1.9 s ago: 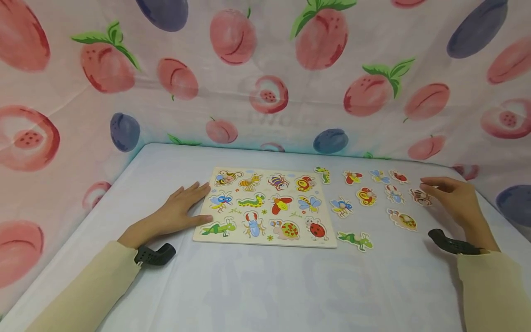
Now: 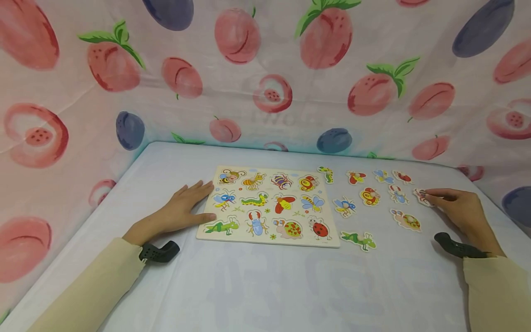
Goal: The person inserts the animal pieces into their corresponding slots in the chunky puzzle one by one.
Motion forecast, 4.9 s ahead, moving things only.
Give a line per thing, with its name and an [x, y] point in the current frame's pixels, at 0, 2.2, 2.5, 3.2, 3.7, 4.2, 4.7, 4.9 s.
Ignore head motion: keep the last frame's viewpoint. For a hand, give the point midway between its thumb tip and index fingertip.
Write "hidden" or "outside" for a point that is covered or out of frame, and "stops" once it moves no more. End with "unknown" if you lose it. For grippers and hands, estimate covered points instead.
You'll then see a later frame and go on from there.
striped spider puzzle piece: [422, 196] [360, 162] [352, 161] [335, 159] [322, 157] [307, 161] [297, 167] [293, 170]
right hand: [428, 193] [365, 162] [356, 161] [340, 158] [327, 157] [312, 160] [300, 167] [296, 170]

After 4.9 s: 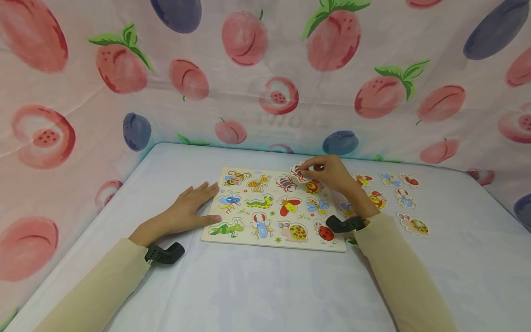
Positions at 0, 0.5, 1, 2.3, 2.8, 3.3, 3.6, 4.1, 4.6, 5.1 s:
striped spider puzzle piece: [299, 172] [295, 178] [288, 182] stops
right hand: [302, 172] [295, 177] [290, 179] [287, 181] [287, 182] [287, 183] [289, 181] [299, 170] [321, 165] [348, 164]

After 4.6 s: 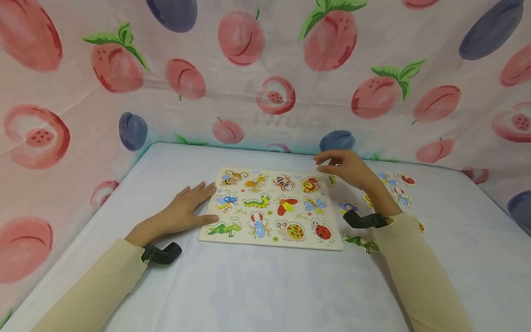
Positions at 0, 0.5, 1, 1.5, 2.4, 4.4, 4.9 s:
right hand: [317, 164] [344, 164] [363, 175] [373, 187] [373, 198] [373, 195] [371, 189]

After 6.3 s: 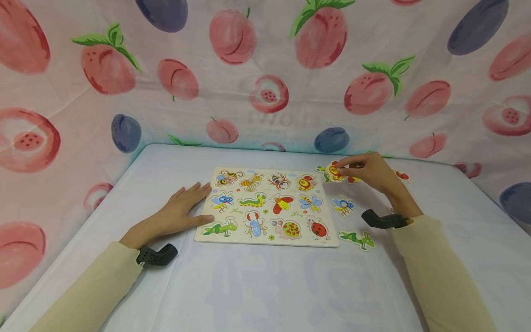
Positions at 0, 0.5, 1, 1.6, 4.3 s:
red and yellow bug puzzle piece: [336, 172] [326, 170] [316, 170] [308, 174] [306, 183]
right hand: [337, 170] [329, 168] [319, 169] [310, 172] [306, 180]

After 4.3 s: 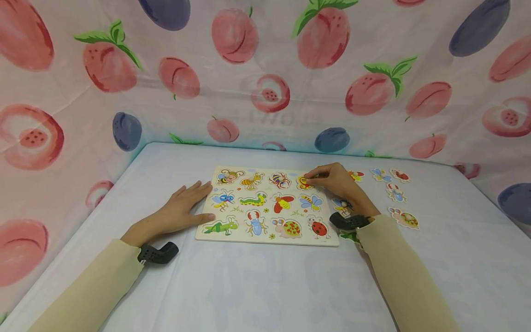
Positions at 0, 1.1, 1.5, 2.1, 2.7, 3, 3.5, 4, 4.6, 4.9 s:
right hand: [307, 180] [306, 180] [306, 180] [309, 177] [325, 171] [334, 180] [341, 200] [344, 206] stops

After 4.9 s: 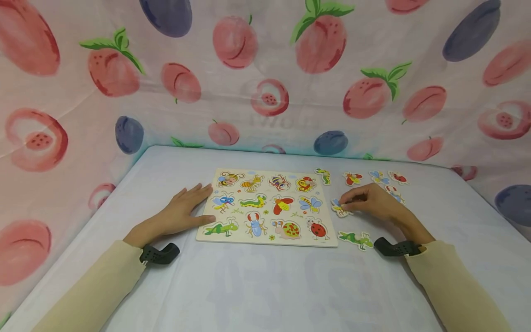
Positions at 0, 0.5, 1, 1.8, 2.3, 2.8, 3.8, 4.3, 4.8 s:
blue fly puzzle piece: [341, 207] [341, 205] [340, 199] [332, 186] [287, 169] [249, 177] [227, 184] [224, 194] [222, 201]
right hand: [341, 206] [341, 203] [340, 198] [332, 184] [289, 169] [253, 174] [232, 181] [227, 192] [224, 197]

